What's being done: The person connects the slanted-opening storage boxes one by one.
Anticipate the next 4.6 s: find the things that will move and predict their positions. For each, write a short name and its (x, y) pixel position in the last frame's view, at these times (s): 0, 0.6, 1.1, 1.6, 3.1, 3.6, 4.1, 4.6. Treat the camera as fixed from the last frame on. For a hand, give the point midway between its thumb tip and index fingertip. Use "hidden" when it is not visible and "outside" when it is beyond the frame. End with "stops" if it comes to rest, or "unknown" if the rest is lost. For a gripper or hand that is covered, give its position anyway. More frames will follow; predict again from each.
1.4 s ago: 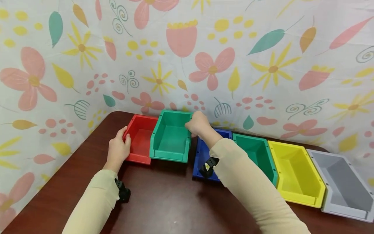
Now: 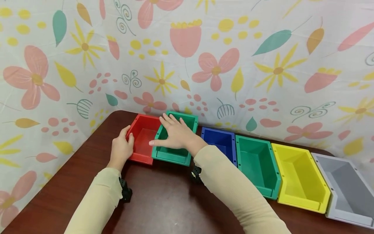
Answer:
left hand: (137, 130) (136, 129) (137, 129) (137, 129) (136, 130) (137, 130) (137, 129) (158, 122)

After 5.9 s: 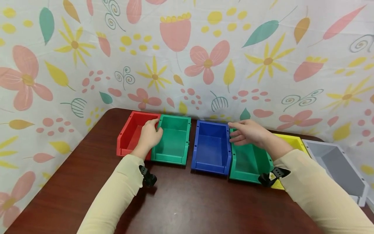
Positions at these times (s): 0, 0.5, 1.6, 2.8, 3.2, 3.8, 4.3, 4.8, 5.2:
blue storage bin: (212, 148) (206, 146) (207, 140) (206, 136) (206, 137) (205, 138) (204, 141) stops
right hand: (235, 124) (230, 126) (227, 128) (226, 121) (222, 120) (194, 123) (193, 126) unknown

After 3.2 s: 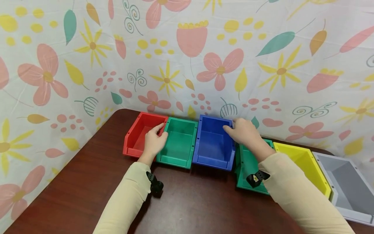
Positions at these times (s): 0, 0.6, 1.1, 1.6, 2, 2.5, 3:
right hand: (232, 126) (204, 128) (202, 131) unknown

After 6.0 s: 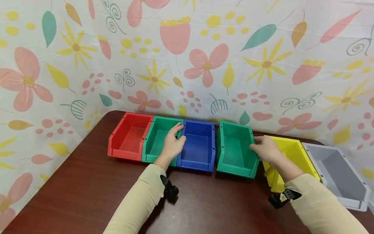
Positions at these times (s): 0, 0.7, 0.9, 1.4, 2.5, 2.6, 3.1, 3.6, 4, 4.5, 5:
red storage bin: (130, 136) (130, 136) (130, 136) (130, 136) (130, 136) (130, 136) (130, 136) (130, 136) (130, 136) (129, 135) (120, 135)
green storage bin: (161, 139) (161, 139) (161, 139) (161, 139) (161, 139) (161, 139) (161, 139) (161, 139) (161, 139) (159, 139) (151, 138)
blue storage bin: (196, 146) (197, 145) (196, 145) (197, 145) (196, 145) (196, 145) (197, 146) (196, 146) (196, 146) (194, 145) (185, 143)
green storage bin: (237, 149) (238, 143) (237, 142) (236, 143) (236, 145) (236, 145) (235, 146) (233, 148) (232, 150) (230, 149) (220, 146)
left hand: (190, 130) (189, 129) (189, 129) (189, 129) (189, 130) (189, 129) (189, 130) (189, 130) (189, 130) (188, 129) (179, 128)
right hand: (256, 141) (256, 135) (254, 136) (252, 127) (224, 131) unknown

